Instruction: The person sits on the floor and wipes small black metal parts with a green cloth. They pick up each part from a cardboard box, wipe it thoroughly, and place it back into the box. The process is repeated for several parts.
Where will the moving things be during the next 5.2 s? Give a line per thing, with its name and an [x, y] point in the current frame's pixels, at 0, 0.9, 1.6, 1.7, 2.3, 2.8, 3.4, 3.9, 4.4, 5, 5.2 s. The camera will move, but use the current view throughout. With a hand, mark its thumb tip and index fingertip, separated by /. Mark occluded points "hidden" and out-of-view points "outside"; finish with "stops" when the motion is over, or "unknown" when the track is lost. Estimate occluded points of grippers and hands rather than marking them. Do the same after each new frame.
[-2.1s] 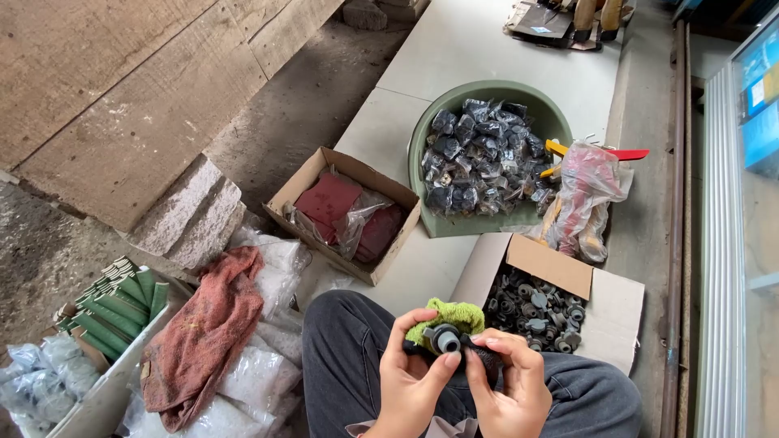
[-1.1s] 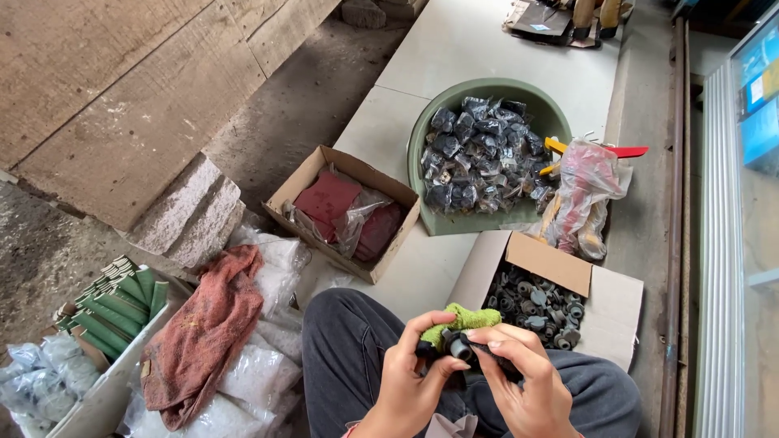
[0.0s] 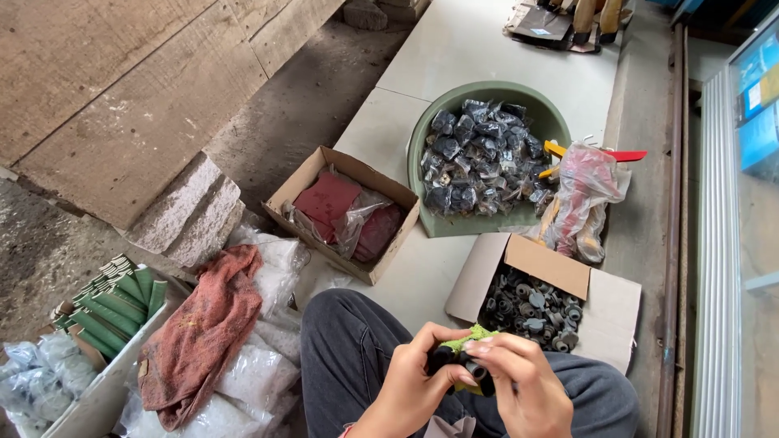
green and black cloth: [472, 341] [466, 330] [479, 336] [485, 340] [461, 327] [454, 368] [458, 366] [469, 362] [463, 341] [471, 353] [455, 343]
small dark metal part: [472, 366] [464, 351] [455, 339] [457, 343] [454, 344] [447, 347] [448, 341] [446, 333] [440, 334] [444, 342] [448, 344]
left hand: [470, 369]/[465, 339] [454, 353]/[453, 328] [457, 343]/[455, 315] [458, 346]/[451, 324] [456, 348]/[448, 327] [444, 344]/[437, 332] [451, 348]/[445, 326] [452, 345]/[443, 322] [452, 345]/[440, 316] [447, 346]/[432, 328] [449, 347]/[443, 345]
right hand: [482, 358]/[479, 346] [485, 352]/[489, 352] [511, 352]/[524, 354] [530, 347]/[539, 346] [477, 365]/[472, 346] [463, 372]/[468, 331] [482, 353]/[477, 347] [501, 341]/[501, 331] [480, 357]/[474, 337] [516, 365]/[516, 340] [472, 374]/[471, 360]

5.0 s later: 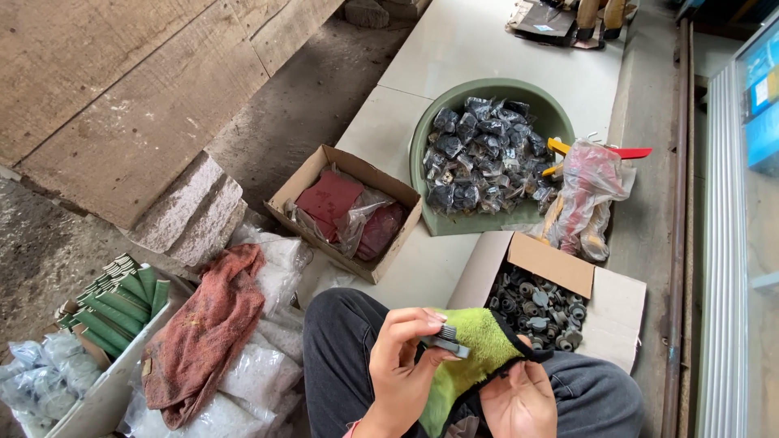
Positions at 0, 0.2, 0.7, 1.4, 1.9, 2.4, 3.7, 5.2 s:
green and black cloth: [475, 353] [459, 343] [465, 367] [480, 354] [472, 380] [471, 372] [479, 385] [433, 329]
small dark metal part: [447, 342] [451, 344] [460, 353] [460, 361] [453, 348] [454, 345] [464, 368] [428, 288]
left hand: [450, 347]/[435, 328] [452, 347]/[446, 345] [454, 358]/[457, 322] [462, 368]/[451, 346] [451, 354]/[448, 337] [458, 353]/[459, 346] [458, 389]/[471, 392] [421, 305]/[417, 296]
right hand: [520, 365]/[520, 339] [476, 374]/[474, 360] [474, 373]/[487, 384] [517, 352]/[524, 350] [485, 365]/[482, 367] [476, 358]/[501, 340] [476, 360]/[483, 311] [444, 308]/[447, 319]

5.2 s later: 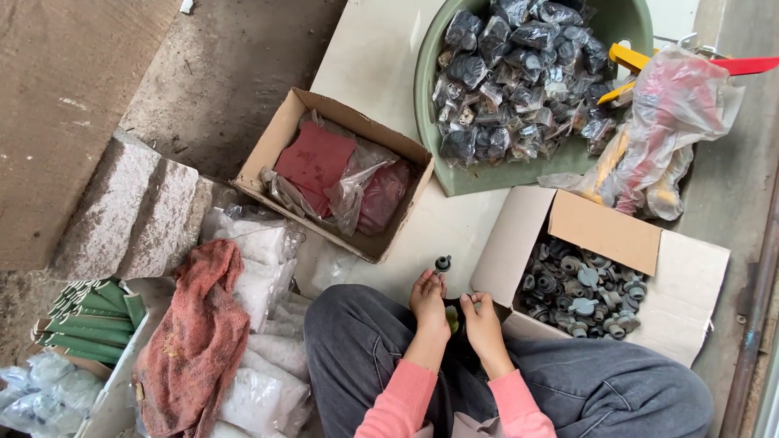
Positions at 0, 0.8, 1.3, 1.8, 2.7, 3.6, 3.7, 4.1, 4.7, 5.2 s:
green and black cloth: [453, 321] [490, 333] [536, 351] [538, 365] [526, 370] [519, 385] [514, 386] [519, 393] [526, 400] [530, 415]
small grey metal part: hidden [577, 324] [578, 298] [514, 342] [509, 375] [517, 397] [515, 395] [523, 405] [520, 430] outside
left hand: [437, 283]/[431, 272] [578, 309]/[567, 301] [567, 301]/[561, 307] [506, 351]/[511, 367] [502, 385]/[501, 405] [515, 411]/[485, 351] [511, 404]/[484, 357] [519, 418]/[515, 388] outside/[485, 395] outside/[500, 418]
right hand: [465, 295]/[469, 306] [573, 328]/[590, 316] [571, 361]/[567, 341] [585, 375]/[570, 357] [540, 365]/[545, 400] [529, 394]/[510, 369] [518, 403]/[508, 371] [534, 397]/[519, 377] [536, 420]/[526, 388] [536, 424]/[525, 412]

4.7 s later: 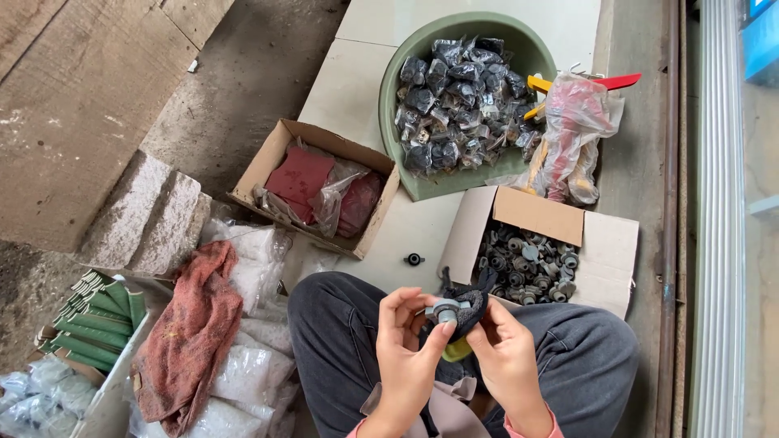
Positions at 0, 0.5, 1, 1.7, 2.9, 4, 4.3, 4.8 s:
green and black cloth: [464, 319] [464, 322] [456, 323] [456, 322] [470, 314] [441, 312] [445, 332] [445, 322]
small grey metal part: [447, 313] [440, 318] [438, 315] [439, 320] [431, 315] [428, 319] [430, 325] [435, 332]
left hand: [450, 321]/[421, 293] [446, 331]/[431, 303] [441, 327]/[427, 314] [439, 331]/[428, 316] [428, 324]/[424, 304] [440, 330]/[428, 313] [432, 329]/[429, 316] [439, 340]/[434, 317]
right hand: [465, 319]/[459, 303] [462, 315]/[454, 310] [458, 323]/[453, 322] [460, 321]/[459, 309] [505, 299]/[498, 294] [456, 329]/[451, 320] [456, 332]/[456, 324] [450, 329]/[441, 316]

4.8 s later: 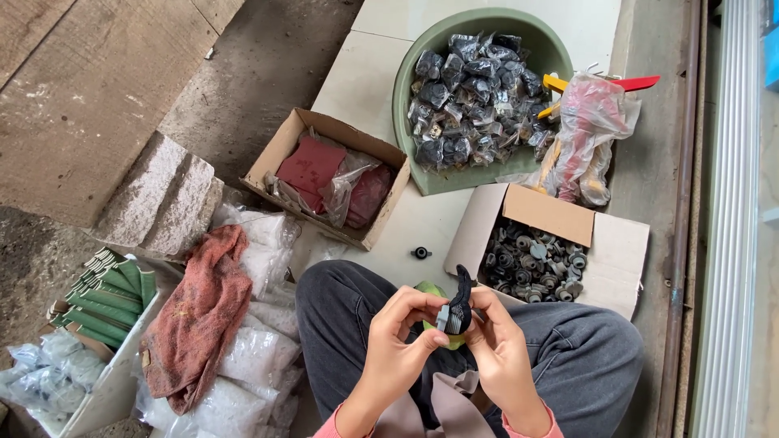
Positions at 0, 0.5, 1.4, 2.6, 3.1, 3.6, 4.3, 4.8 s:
green and black cloth: [455, 311] [446, 319] [441, 306] [454, 320] [454, 320] [449, 339] [477, 324] [473, 330]
small grey metal part: [447, 319] [438, 309] [438, 309] [442, 305] [441, 302] [450, 298] [446, 303] [444, 307]
left hand: [451, 326]/[447, 304] [438, 327]/[443, 310] [442, 314]/[440, 313] [453, 318]/[439, 306] [452, 317]/[438, 307] [453, 309]/[443, 298] [441, 307]/[437, 310] [449, 318]/[439, 309]
right hand: [462, 318]/[453, 304] [473, 319]/[452, 322] [471, 313]/[450, 308] [479, 315]/[463, 306] [476, 318]/[461, 306] [454, 332]/[442, 321] [470, 318]/[468, 310] [468, 312]/[471, 311]

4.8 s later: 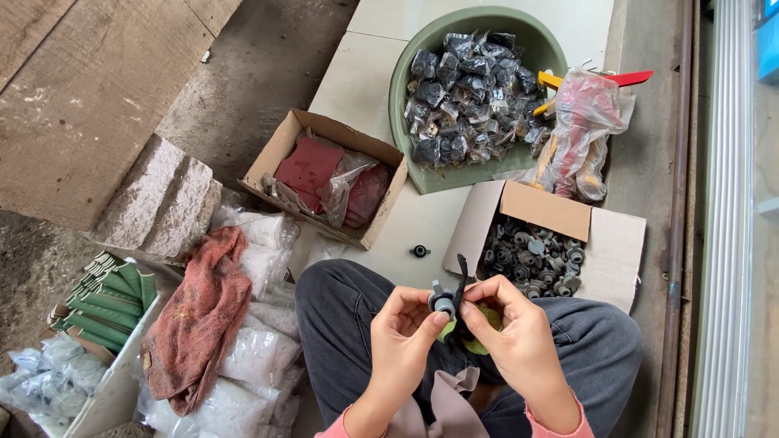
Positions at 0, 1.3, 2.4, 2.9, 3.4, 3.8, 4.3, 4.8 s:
green and black cloth: [470, 324] [478, 336] [469, 313] [445, 325] [464, 315] [463, 317] [492, 320] [490, 318]
small grey metal part: [441, 302] [443, 290] [446, 317] [434, 323] [444, 324] [446, 319] [453, 310] [468, 331]
left hand: [445, 313]/[435, 304] [435, 293]/[441, 287] [451, 327]/[447, 307] [443, 334]/[435, 315] [454, 333]/[446, 310] [454, 327]/[450, 304] [452, 320]/[451, 303] [463, 334]/[468, 322]
right hand: [465, 306]/[467, 305] [494, 316]/[496, 311] [470, 317]/[472, 321] [448, 322]/[451, 320] [462, 317]/[462, 313] [466, 319]/[467, 313] [523, 299]/[527, 301] [524, 293]/[529, 293]

